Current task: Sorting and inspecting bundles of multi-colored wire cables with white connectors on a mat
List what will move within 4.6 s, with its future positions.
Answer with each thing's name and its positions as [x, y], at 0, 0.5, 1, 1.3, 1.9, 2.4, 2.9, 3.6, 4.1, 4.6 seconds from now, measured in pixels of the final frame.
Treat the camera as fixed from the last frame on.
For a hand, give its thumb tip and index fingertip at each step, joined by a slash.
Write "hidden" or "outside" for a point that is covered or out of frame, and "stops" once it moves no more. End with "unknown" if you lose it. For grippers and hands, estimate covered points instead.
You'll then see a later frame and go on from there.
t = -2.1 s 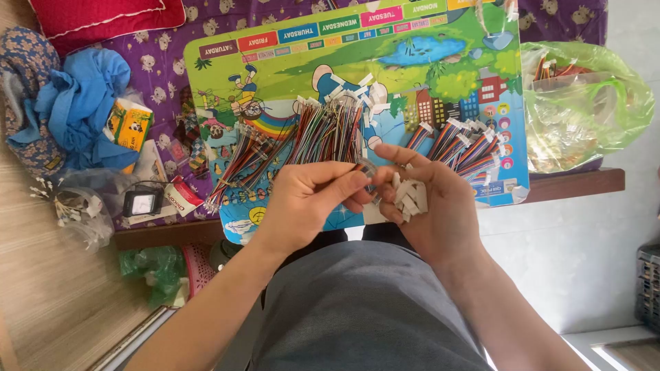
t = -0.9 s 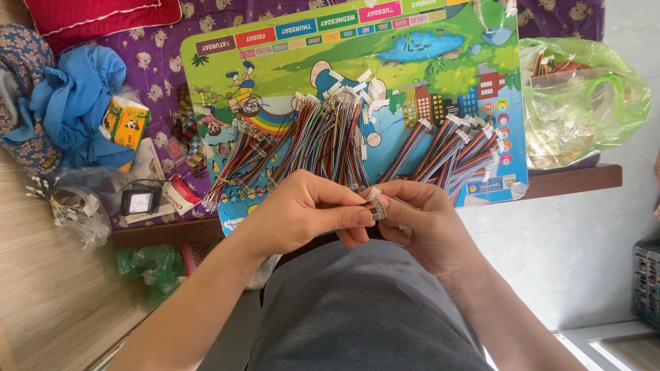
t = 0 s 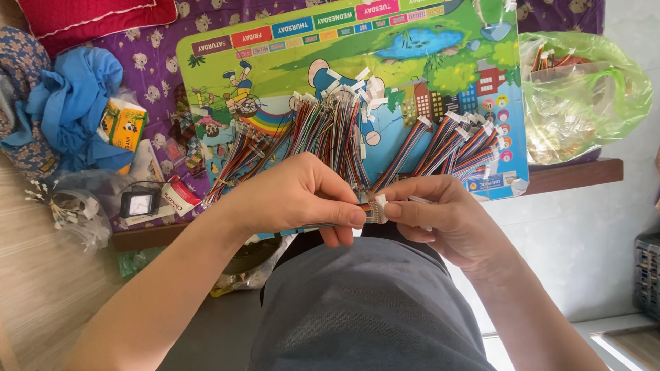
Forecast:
multi-colored wire cable: [351, 213] [352, 211] [351, 210] [352, 213] [353, 202] [350, 208] [348, 209] [350, 211] [343, 202] [342, 200]
handful of white plastic connectors: [419, 211] [419, 206] [416, 203] [419, 205] [416, 200] [419, 199] [414, 198] [409, 198] [406, 205] [410, 202]
left hand: [365, 223]/[361, 229] [365, 220]/[360, 231] [364, 218]/[360, 232] [367, 224]/[365, 232] [365, 209]/[365, 226] [359, 200]/[361, 216] [361, 194]/[366, 221] [360, 197]/[357, 215] [357, 209]/[358, 233] [359, 200]/[354, 220]
right hand: [388, 216]/[378, 203] [386, 214]/[375, 203] [384, 215]/[380, 204] [386, 221]/[383, 210] [374, 207]/[373, 194] [376, 208]/[377, 200] [373, 207]/[371, 199] [370, 208]/[367, 202] [367, 212]/[365, 202] [370, 203]/[369, 195]

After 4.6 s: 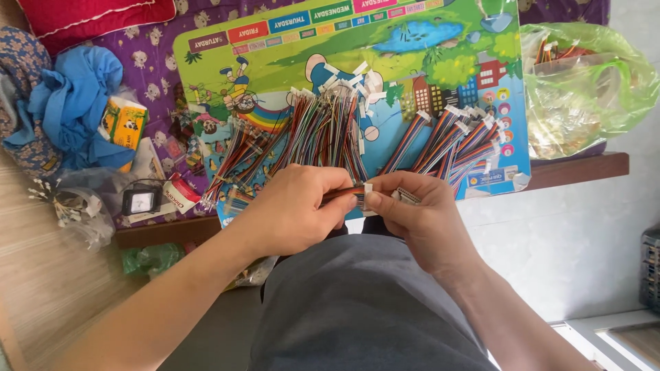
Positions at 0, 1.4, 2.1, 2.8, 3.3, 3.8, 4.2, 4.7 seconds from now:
multi-colored wire cable: [335, 195] [413, 142] stops
multi-colored wire cable: hidden hidden hidden [330, 154] [326, 184] [342, 217] [342, 219] [339, 189]
handful of white plastic connectors: [406, 197] [492, 180] [379, 207] hidden hidden hidden hidden hidden
left hand: [354, 195]/[349, 216] [366, 173]/[366, 167] [292, 181]/[285, 182] [352, 185]/[359, 182] [338, 141]/[352, 145] [375, 193]/[379, 198] [367, 196]/[380, 196] [364, 167]/[373, 176]
right hand: [365, 198]/[365, 190] [493, 145]/[474, 144] [358, 183]/[348, 189] [344, 222]/[351, 234] [363, 212]/[362, 231] [372, 164]/[361, 172] [371, 155]/[342, 164] [382, 131]/[352, 145]

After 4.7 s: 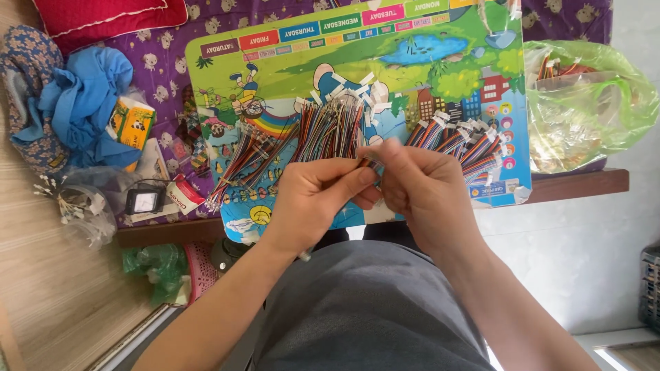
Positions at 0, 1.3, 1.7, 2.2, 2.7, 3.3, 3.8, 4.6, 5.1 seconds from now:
multi-colored wire cable: [345, 196] [350, 220] [352, 224] [315, 232] [314, 232] [314, 233] [313, 235] [335, 229] [312, 236]
handful of white plastic connectors: hidden [403, 206] [401, 210] [414, 223] [413, 216] [411, 212] [408, 213] stops
left hand: [371, 176]/[379, 184] [364, 232]/[367, 236] [362, 235]/[367, 238] [359, 233]/[357, 239] [360, 230]/[358, 237] [359, 235]/[361, 241] stops
right hand: [390, 141]/[359, 153] [366, 231]/[362, 201] [364, 226]/[358, 197] [379, 219]/[371, 206] [379, 221]/[369, 204] [381, 229]/[373, 213] [379, 228]/[372, 216] [374, 228]/[370, 221] [373, 231]/[371, 222]

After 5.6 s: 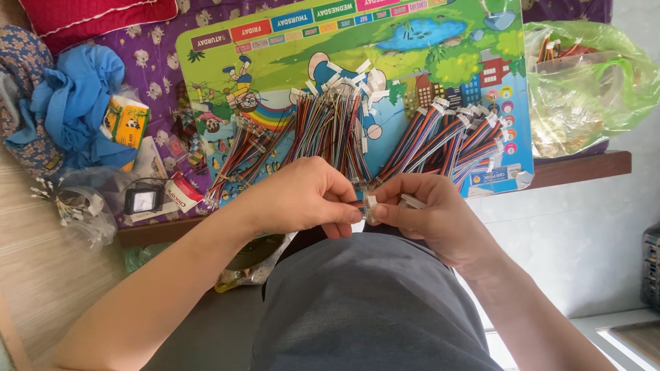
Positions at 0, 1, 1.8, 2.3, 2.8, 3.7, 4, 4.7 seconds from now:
multi-colored wire cable: [340, 213] [348, 207] [341, 205] [337, 194] [332, 203] [420, 108] stops
handful of white plastic connectors: [411, 202] [409, 199] [402, 203] [405, 195] [404, 197] [448, 184] [401, 201] hidden
left hand: [354, 219]/[361, 225] [350, 203]/[357, 224] [355, 209]/[356, 231] [357, 197]/[354, 213] [353, 188]/[360, 205] [297, 176]/[285, 167] [284, 166]/[280, 170] [348, 188]/[355, 182]
right hand: [373, 214]/[372, 206] [366, 204]/[366, 193] [365, 208]/[363, 201] [365, 193]/[366, 189] [368, 203]/[369, 196] [445, 153]/[429, 145] [383, 173]/[371, 175] [340, 208]/[354, 223]

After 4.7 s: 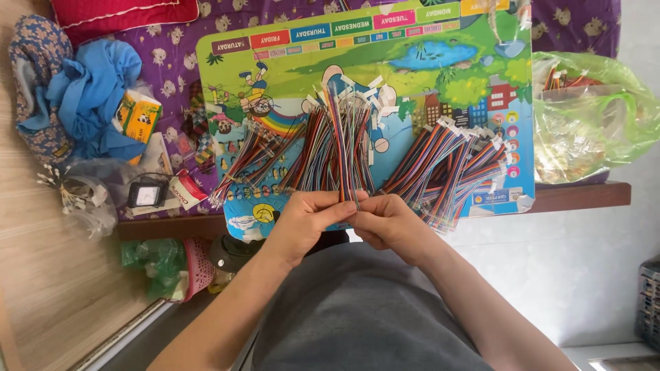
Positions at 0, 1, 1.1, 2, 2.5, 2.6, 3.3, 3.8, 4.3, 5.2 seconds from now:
multi-colored wire cable: [342, 149] [362, 210] [372, 217] [356, 218] [356, 167] [360, 169] [370, 213] [328, 227] [327, 229] [359, 216]
handful of white plastic connectors: hidden hidden hidden hidden [410, 188] [409, 190] [420, 207] [428, 216] [426, 212] [433, 210]
left hand: [358, 201]/[365, 195] [399, 169]/[408, 178] [406, 187]/[409, 192] [399, 191]/[401, 198] [367, 172]/[374, 179] [368, 176]/[376, 186] [382, 220]/[387, 224] [378, 222]/[375, 228] [377, 226]/[375, 232] [373, 224]/[375, 234]
right hand: [347, 220]/[360, 235] [406, 169]/[387, 181] [390, 165]/[374, 161] [369, 157]/[364, 163] [417, 174]/[377, 147] [406, 183]/[385, 160] [394, 217]/[384, 200] [397, 216]/[387, 202] [396, 219]/[388, 204] [390, 218]/[388, 206]

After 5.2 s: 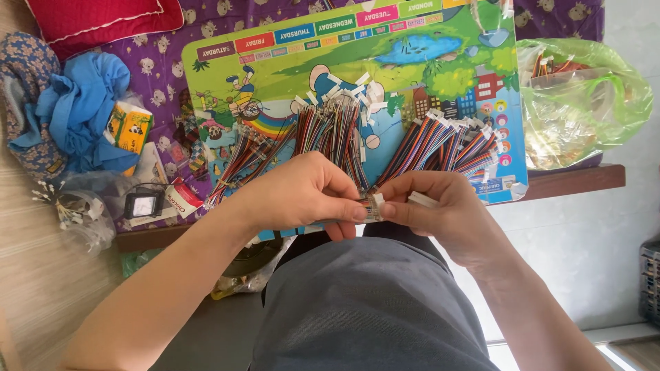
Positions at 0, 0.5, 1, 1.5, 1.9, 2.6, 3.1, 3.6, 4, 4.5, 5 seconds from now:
multi-colored wire cable: [349, 211] [347, 209] [349, 203] [348, 207] [338, 219] [325, 232] [336, 227] [337, 214] [328, 203] [326, 197] [330, 203]
handful of white plastic connectors: [422, 201] [415, 197] [415, 200] [410, 205] [414, 202] [418, 206] [413, 209] [414, 207] [409, 205] [410, 203] [404, 210]
left hand: [362, 218]/[364, 228] [360, 215]/[362, 224] [361, 209]/[366, 222] [358, 213]/[364, 228] [355, 191]/[358, 207] [366, 200]/[360, 218] [366, 201]/[359, 216] [363, 203]/[362, 219] [364, 198]/[359, 218] [366, 189]/[363, 212] [356, 207]/[353, 229]
right hand: [379, 212]/[377, 200] [378, 210]/[377, 204] [371, 205]/[370, 194] [367, 209]/[366, 200] [373, 211]/[373, 202] [382, 218]/[380, 207] [376, 218]/[375, 209] [376, 212]/[376, 202] [373, 212]/[374, 204] [373, 203]/[374, 198] [366, 210]/[365, 204]

